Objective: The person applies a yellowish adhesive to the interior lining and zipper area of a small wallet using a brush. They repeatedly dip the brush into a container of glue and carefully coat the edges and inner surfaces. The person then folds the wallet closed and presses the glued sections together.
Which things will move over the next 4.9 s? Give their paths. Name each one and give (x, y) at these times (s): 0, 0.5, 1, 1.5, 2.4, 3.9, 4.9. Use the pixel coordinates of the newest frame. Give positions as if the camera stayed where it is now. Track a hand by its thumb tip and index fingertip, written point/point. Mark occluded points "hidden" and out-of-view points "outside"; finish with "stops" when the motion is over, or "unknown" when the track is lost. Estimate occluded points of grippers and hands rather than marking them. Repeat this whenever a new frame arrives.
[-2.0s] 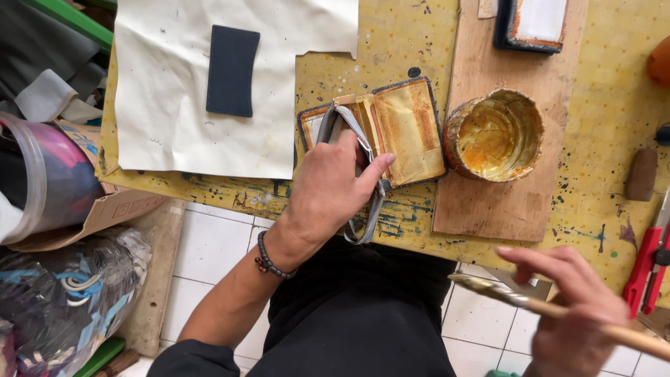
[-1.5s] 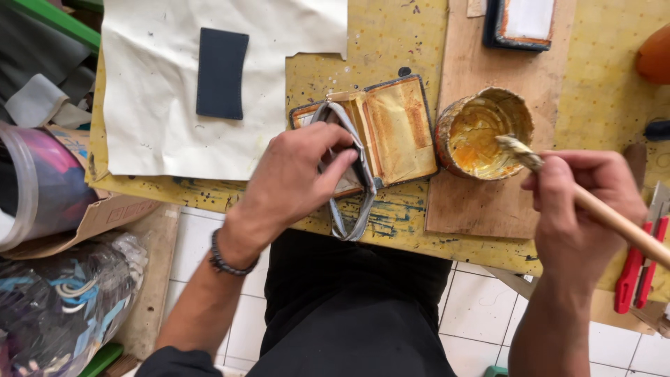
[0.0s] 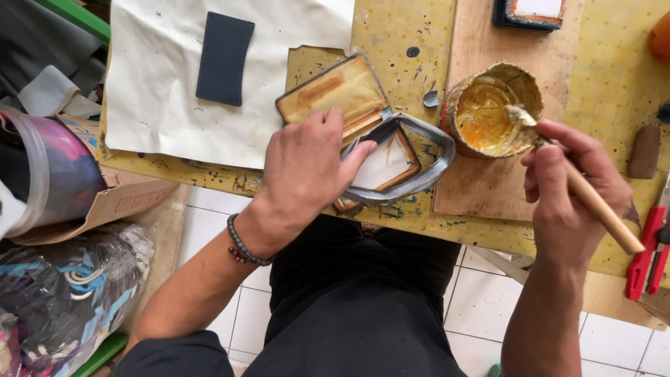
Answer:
wooden-handled glue brush: (574, 176) (582, 177) (587, 169) (577, 166) (581, 160) (549, 154) (457, 156)
left hand: (376, 145)/(334, 142) (414, 180)/(418, 186) (394, 212)/(389, 197) (369, 154)/(372, 137) (356, 170)/(359, 170) (365, 163)/(375, 147) (357, 166)/(355, 160)
right hand: (545, 142)/(544, 124) (558, 143)/(550, 142) (565, 136)/(555, 125) (558, 137)/(548, 123) (550, 135)/(546, 127) (521, 139)/(527, 125) (420, 149)/(433, 132)

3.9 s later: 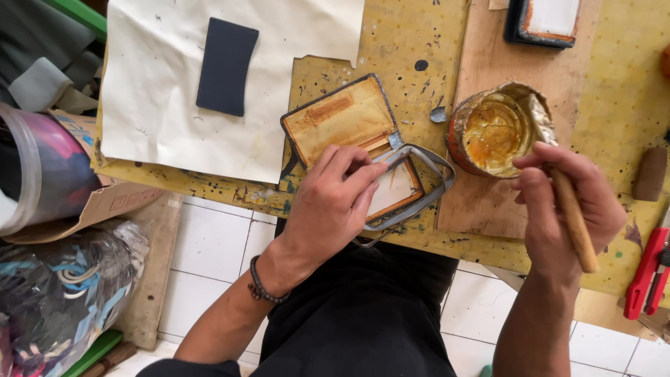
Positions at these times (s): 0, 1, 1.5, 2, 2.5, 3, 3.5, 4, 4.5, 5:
small open wallet with tan lining and grey zipper: (356, 155) (353, 156) (349, 161) (347, 158) (343, 154) (343, 155) (349, 158) stops
wooden-handled glue brush: (561, 180) (470, 182) (431, 221) (410, 243) (414, 241) (402, 252) (568, 206) (591, 174) (581, 179) (444, 237)
left hand: (372, 181)/(384, 166) (365, 185)/(362, 180) (348, 205)/(342, 188) (333, 192)/(343, 181) (327, 192)/(335, 180) (326, 195)/(333, 177) (340, 215)/(321, 204) (326, 227)/(305, 203) (317, 217)/(311, 211) (331, 225)/(321, 211)
right hand: (532, 163)/(540, 150) (431, 172)/(446, 157) (405, 209)/(399, 191) (389, 228)/(390, 215) (390, 224)/(395, 212) (376, 238)/(379, 227) (536, 171)/(541, 159) (634, 193)/(623, 199) (605, 197)/(587, 176) (420, 231)/(418, 215)

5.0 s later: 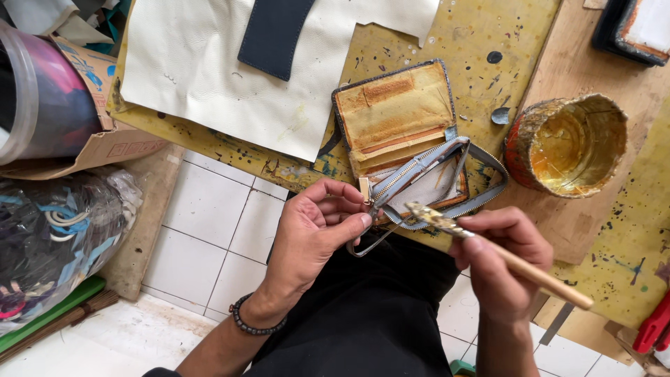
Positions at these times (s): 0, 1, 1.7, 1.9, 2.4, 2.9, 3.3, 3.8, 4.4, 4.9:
small open wallet with tan lining and grey zipper: (404, 149) (403, 149) (388, 145) (393, 144) (402, 160) (405, 177) (407, 176) (407, 177) (413, 160) (406, 161)
wooden-handled glue brush: (496, 251) (471, 252) (635, 229) (642, 220) (522, 275) (509, 285) (520, 303) (520, 309) (646, 210) (664, 201)
left hand: (371, 218)/(361, 201) (365, 217)/(356, 202) (370, 232)/(376, 215) (369, 236)/(383, 221) (373, 254)/(373, 239) (379, 254)/(385, 241) (377, 259)/(389, 240) (381, 258)/(393, 236) (346, 188)/(355, 174) (377, 234)/(385, 205)
right hand: (470, 241)/(467, 222) (444, 240)/(442, 227) (603, 184)/(607, 181) (634, 207)/(629, 195) (500, 275)/(487, 246) (471, 271)/(471, 250) (477, 284)/(480, 262) (478, 287)/(482, 265) (608, 168)/(611, 165) (667, 208)/(659, 188)

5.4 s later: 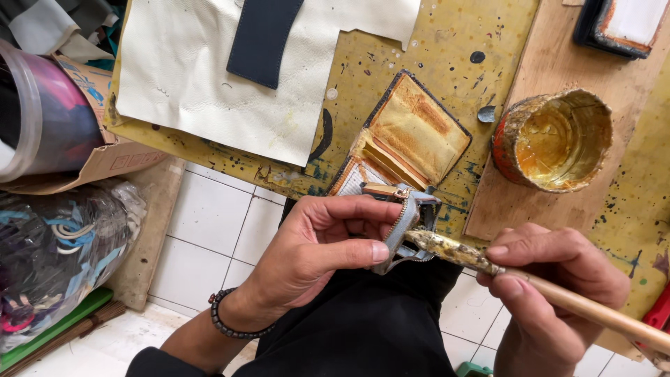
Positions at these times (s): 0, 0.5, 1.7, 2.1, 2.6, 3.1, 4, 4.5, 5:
small open wallet with tan lining and grey zipper: (396, 162) (401, 163) (422, 127) (411, 138) (406, 126) (406, 124) (422, 125) (414, 127) (408, 125)
wooden-handled glue brush: (534, 285) (541, 281) (660, 212) (604, 251) (545, 245) (535, 263) (655, 201) (594, 270) (573, 261)
left hand: (385, 253)/(401, 214) (391, 248)/(405, 210) (372, 194)/(372, 159) (373, 186)/(382, 165) (391, 189)/(402, 166) (399, 186)/(409, 165) (384, 169)/(387, 157) (411, 181)/(422, 163) (415, 183)/(425, 168)
right hand: (502, 280)/(500, 252) (503, 273)/(501, 250) (626, 167)/(630, 168) (584, 247)/(580, 221) (501, 228)/(508, 206) (488, 250)/(495, 229) (627, 172)/(633, 171) (554, 253)/(567, 228) (538, 244)/(547, 221)

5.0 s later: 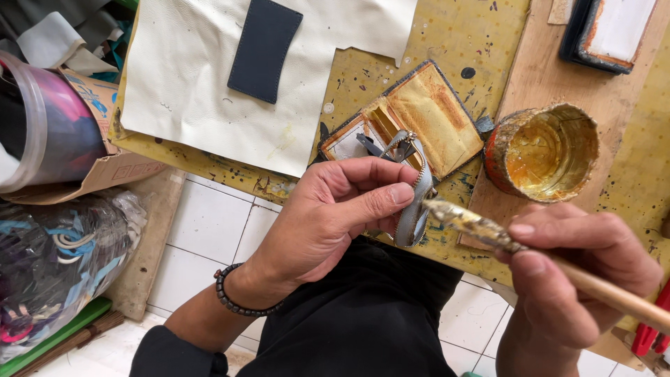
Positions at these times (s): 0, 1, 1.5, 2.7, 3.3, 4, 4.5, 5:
small open wallet with tan lining and grey zipper: (400, 140) (414, 140) (412, 146) (392, 146) (402, 148) (386, 156) (379, 156) (379, 153)
wooden-handled glue brush: (560, 270) (654, 220) (651, 221) (594, 273) (666, 247) (666, 245) (605, 277) (583, 291)
left hand: (406, 195)/(417, 180) (397, 200)/(400, 145) (413, 197)/(421, 172) (423, 204)/(439, 180) (418, 228)/(434, 155) (429, 201)/(443, 170) (431, 203)/(450, 180) (429, 197)/(447, 177)
right hand: (526, 255)/(535, 232) (628, 202)/(635, 190) (639, 202)/(637, 189) (563, 263)/(576, 240) outside/(668, 248) (658, 237)/(646, 212) (571, 262)/(588, 242) (545, 279)/(550, 254)

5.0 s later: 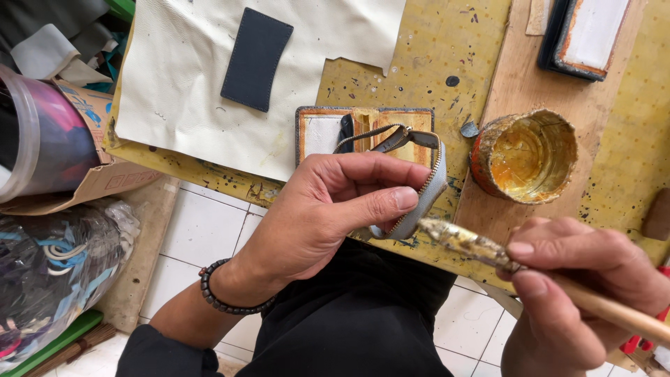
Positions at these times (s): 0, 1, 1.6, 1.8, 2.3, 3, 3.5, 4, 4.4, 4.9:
small open wallet with tan lining and grey zipper: (364, 157) (382, 158) (429, 188) (424, 188) (403, 185) (424, 188) (402, 186) (385, 179) stops
wooden-handled glue brush: (559, 285) (604, 215) (646, 303) (618, 287) (580, 292) (647, 232) (620, 220) (567, 225) (547, 216) (548, 212)
left hand: (413, 198)/(429, 179) (386, 179)/(395, 127) (487, 206)/(528, 150) (474, 202)/(514, 151) (457, 200)/(493, 151) (505, 157)/(562, 83) (447, 158)/(524, 75) (423, 155)/(452, 82) (423, 157)/(451, 89) (428, 154)/(452, 105)
right hand: (524, 274)/(529, 251) (562, 176)/(564, 179) (603, 286)/(633, 319) (593, 280)/(605, 253) (543, 275)/(551, 255) (640, 211)/(643, 198) (591, 194)/(597, 182) (529, 216)/(532, 192) (503, 201)/(512, 184) (512, 197)/(519, 181)

